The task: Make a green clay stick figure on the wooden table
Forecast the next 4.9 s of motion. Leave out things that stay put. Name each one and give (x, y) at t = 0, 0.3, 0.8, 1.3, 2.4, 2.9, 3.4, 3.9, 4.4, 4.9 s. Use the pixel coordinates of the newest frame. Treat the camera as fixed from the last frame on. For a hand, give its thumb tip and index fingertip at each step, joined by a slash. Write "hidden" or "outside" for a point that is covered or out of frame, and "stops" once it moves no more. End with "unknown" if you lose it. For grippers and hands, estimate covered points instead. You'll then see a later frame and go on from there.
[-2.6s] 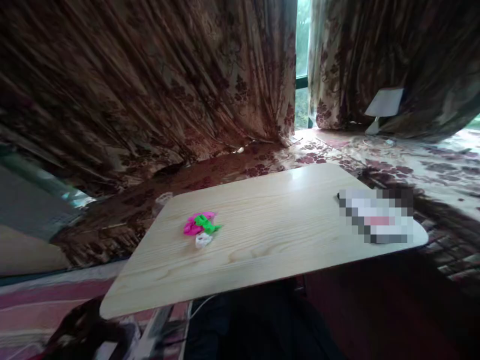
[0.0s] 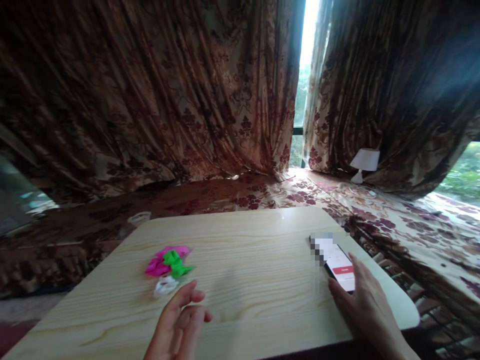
green clay, main piece: (176, 263) (176, 263) (176, 263) (173, 265) (179, 253) (176, 253) (178, 250) (178, 243) (191, 230) (211, 228)
pink clay: (160, 262) (160, 262) (160, 262) (160, 262) (160, 262) (163, 269) (160, 264) (157, 261) (152, 255) (159, 262)
white clay: (165, 287) (165, 287) (159, 285) (154, 283) hidden hidden hidden hidden hidden hidden
right hand: (339, 278)/(354, 254) (286, 285)/(289, 255) (193, 279)/(180, 264) (184, 265)/(175, 260) (169, 263)/(170, 257) (170, 267)/(170, 265) (168, 255)/(169, 248) (171, 250)/(171, 240) (187, 233)/(186, 228) (208, 233)/(210, 223)

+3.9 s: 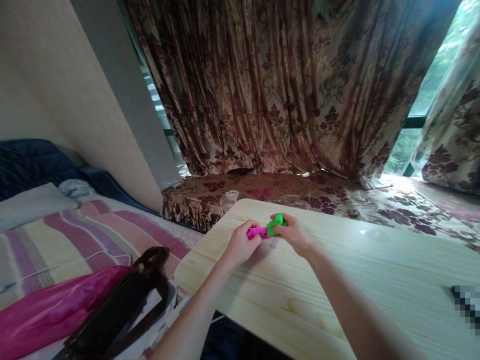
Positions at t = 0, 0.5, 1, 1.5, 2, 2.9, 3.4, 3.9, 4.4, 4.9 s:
green clay, main piece: (276, 224) (287, 216) (307, 219) (328, 235) (329, 239) (331, 240) (331, 241) (329, 231) (325, 235) (366, 241)
left hand: (258, 237)/(263, 232) (256, 227)/(259, 224) (253, 236)/(260, 229) (281, 241)/(280, 243) (245, 214)/(244, 216) (253, 227)/(250, 229) (254, 228)/(254, 230) (323, 219)/(333, 230) (336, 228)/(336, 228) (335, 223)/(359, 235)
right hand: (274, 229)/(272, 219) (287, 217)/(284, 212) (307, 225)/(307, 214) (328, 235)/(325, 229) (329, 240)/(325, 233) (332, 239)/(327, 233) (333, 239)/(327, 233) (329, 226)/(324, 223) (349, 239)/(343, 227) (355, 234)/(347, 230)

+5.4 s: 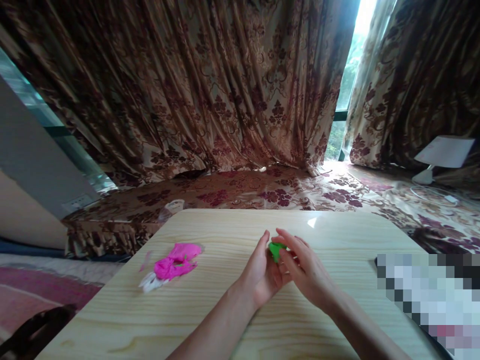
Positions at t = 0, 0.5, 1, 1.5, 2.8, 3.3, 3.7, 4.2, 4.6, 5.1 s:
green clay, main piece: (276, 250) (271, 250) (286, 245) (304, 257) hidden (265, 261) (289, 247) (289, 248) (282, 244) (283, 245)
left hand: (275, 235)/(290, 245) (272, 233)/(277, 239) (268, 229)/(290, 236) (281, 239)/(296, 246) (278, 237)/(302, 250) (266, 230)/(273, 246) (274, 232)/(291, 243) (293, 249)/(298, 238) (279, 238)/(283, 235) (284, 242)/(286, 233)
right hand: (284, 254)/(278, 232) (292, 247)/(286, 234) (284, 254)/(280, 231) (289, 248)/(288, 257) (290, 247)/(290, 257) (286, 256)/(276, 239) (285, 249)/(278, 238) (296, 240)/(288, 243) (282, 256)/(278, 246) (283, 256)/(281, 234)

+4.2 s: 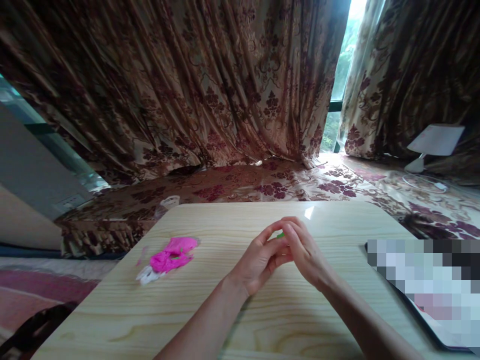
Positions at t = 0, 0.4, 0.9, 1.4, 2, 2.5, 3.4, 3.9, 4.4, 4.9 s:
green clay, main piece: (281, 235) (273, 232) (275, 233) (273, 237) (276, 236) (271, 233) (269, 234) (272, 236) (274, 239) (274, 233)
left hand: (284, 236)/(289, 226) (270, 227)/(275, 224) (275, 230)/(278, 222) (267, 226)/(276, 236) (266, 225)/(271, 239) (265, 225)/(268, 227) (275, 235)/(277, 228) (274, 235)/(278, 235) (275, 238)/(277, 240) (266, 233)/(264, 236)
right hand: (286, 228)/(279, 231) (274, 243)/(270, 234) (275, 243)/(273, 223) (274, 245)/(273, 223) (275, 243)/(273, 224) (279, 239)/(277, 223) (280, 239)/(274, 230) (279, 242)/(269, 231) (277, 245)/(268, 234) (284, 235)/(281, 234)

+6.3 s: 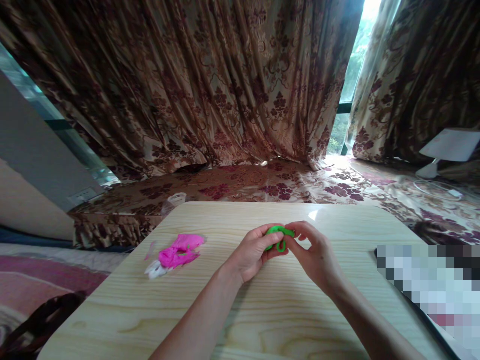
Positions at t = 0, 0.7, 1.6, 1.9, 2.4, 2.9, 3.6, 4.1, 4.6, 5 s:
green clay, main piece: (279, 236) (293, 241) (302, 207) (311, 206) (330, 219) (311, 234) (315, 240) (298, 230) (291, 232) (285, 237)
green clay, stringy piece: hidden hidden hidden hidden (258, 207) (278, 239) (255, 216) (240, 214) (240, 228) (239, 240)
left hand: (281, 234)/(285, 229) (282, 238)/(283, 240) (237, 215)/(235, 212) (228, 213)/(226, 210) (252, 201)/(253, 196) (293, 224)/(298, 219) (254, 211)/(249, 211) (248, 216)/(242, 200) (256, 228)/(253, 227) (285, 216)/(293, 221)
right hand: (289, 240)/(285, 229) (285, 241)/(280, 238) (364, 203)/(364, 198) (381, 202)/(381, 197) (325, 211)/(321, 202) (300, 231)/(293, 231) (309, 225)/(304, 233) (305, 229)/(296, 218) (300, 226)/(294, 224) (287, 240)/(284, 229)

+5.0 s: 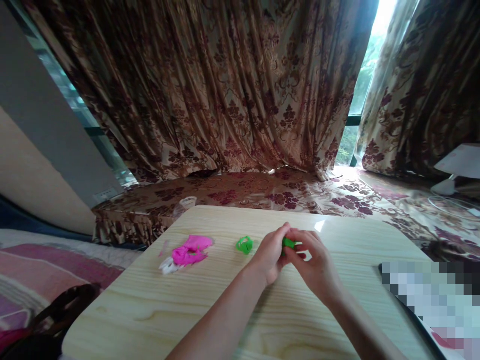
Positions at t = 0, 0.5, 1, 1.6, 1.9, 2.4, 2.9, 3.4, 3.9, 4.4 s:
green clay, main piece: (288, 243) (278, 248) (281, 246) (284, 243) (290, 235) (283, 253) (284, 235) (299, 247) (288, 239) (284, 239)
left hand: (289, 224)/(296, 228) (280, 229)/(286, 234) (269, 225)/(290, 222) (272, 224)/(296, 222) (272, 224)/(299, 223) (269, 224)/(298, 224) (276, 226)/(303, 226) (295, 243)/(301, 242) (284, 237)/(289, 238) (284, 238)/(287, 237)
right hand: (290, 246)/(288, 236) (299, 240)/(291, 231) (269, 262)/(266, 232) (284, 250)/(280, 224) (290, 243)/(286, 221) (277, 259)/(274, 230) (289, 247)/(284, 223) (314, 236)/(303, 225) (302, 242)/(296, 234) (303, 240)/(300, 240)

